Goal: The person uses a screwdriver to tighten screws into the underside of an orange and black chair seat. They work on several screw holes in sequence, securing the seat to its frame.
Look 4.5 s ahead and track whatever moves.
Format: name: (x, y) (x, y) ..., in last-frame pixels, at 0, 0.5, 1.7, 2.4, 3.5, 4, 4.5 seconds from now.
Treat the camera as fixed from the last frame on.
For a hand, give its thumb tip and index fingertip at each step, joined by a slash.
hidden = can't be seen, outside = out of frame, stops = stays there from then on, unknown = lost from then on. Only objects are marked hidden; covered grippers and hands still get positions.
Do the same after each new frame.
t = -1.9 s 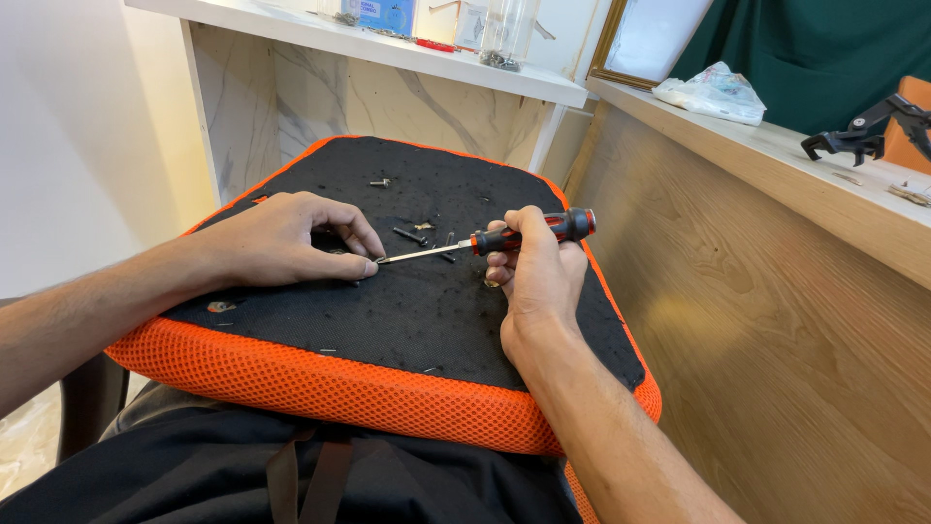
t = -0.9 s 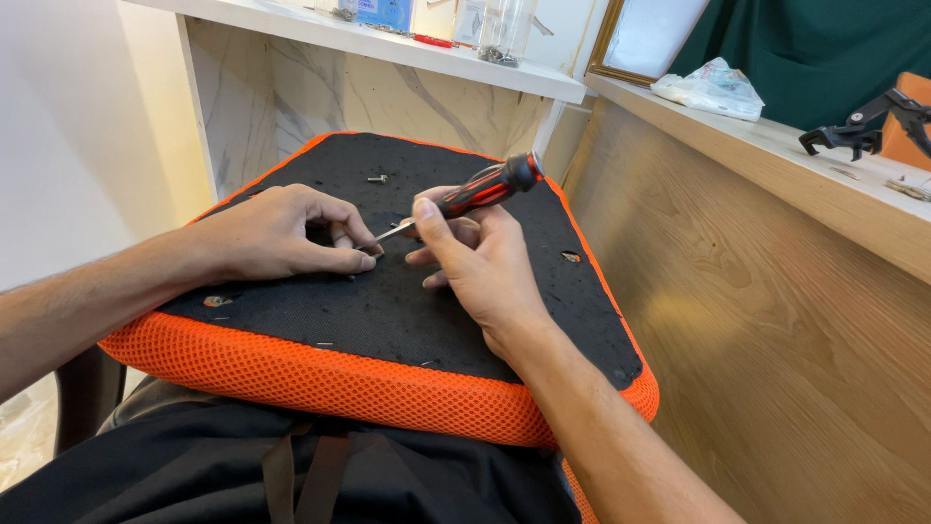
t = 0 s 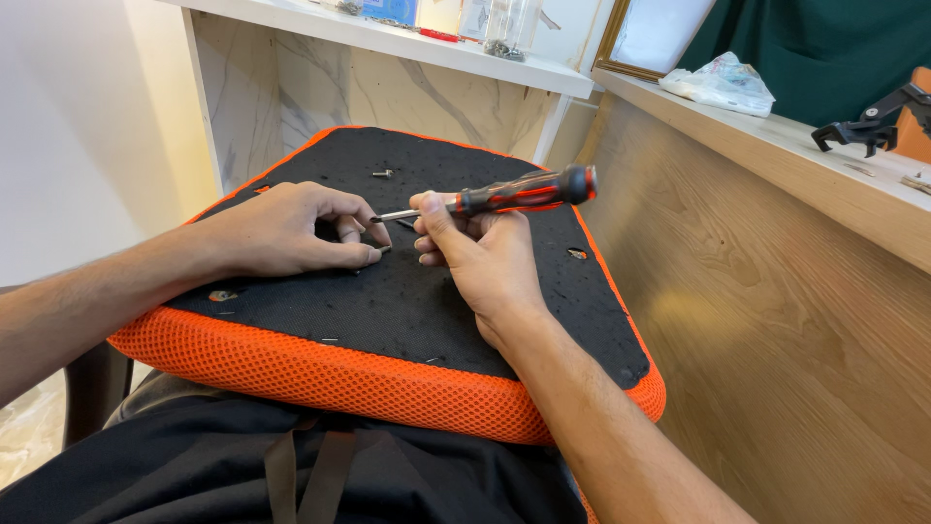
right hand: (425, 200)/(417, 207) (438, 198)/(436, 226) (430, 204)/(428, 231) (432, 204)/(436, 230) (431, 205)/(431, 226) stops

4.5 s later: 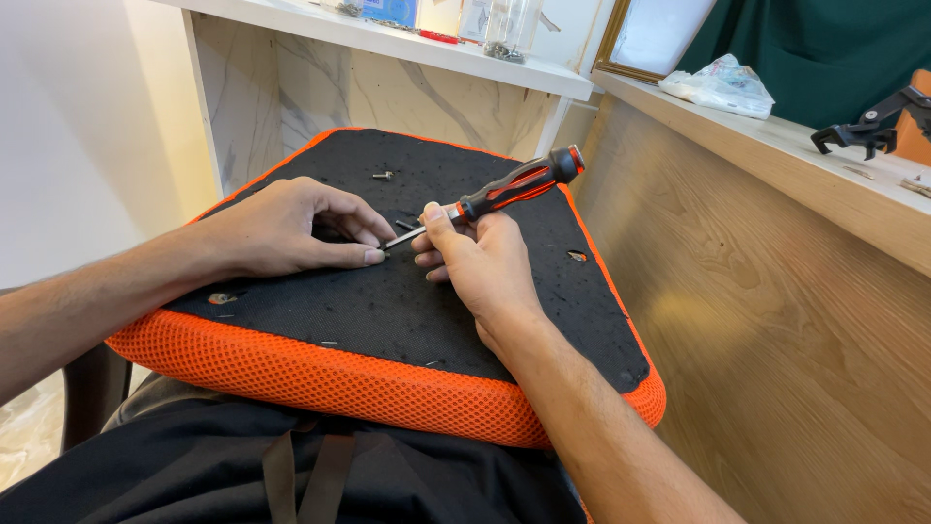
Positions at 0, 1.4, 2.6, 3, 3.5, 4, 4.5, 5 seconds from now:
red and black screwdriver: (479, 204) (489, 206) (491, 205) (502, 204) (521, 207) (490, 205) stops
left hand: (379, 259)/(387, 238) (372, 262)/(374, 250) (375, 269)/(373, 263) (374, 268)/(377, 263) (371, 272)/(368, 271) (376, 273)/(376, 241) (378, 275)/(375, 249) (378, 276)/(375, 249)
right hand: (428, 205)/(424, 227) (446, 203)/(445, 227) (448, 208)/(445, 232) (461, 196)/(455, 219) (479, 193)/(469, 222) (450, 205)/(450, 231) (448, 205)/(444, 233) (445, 204)/(442, 237)

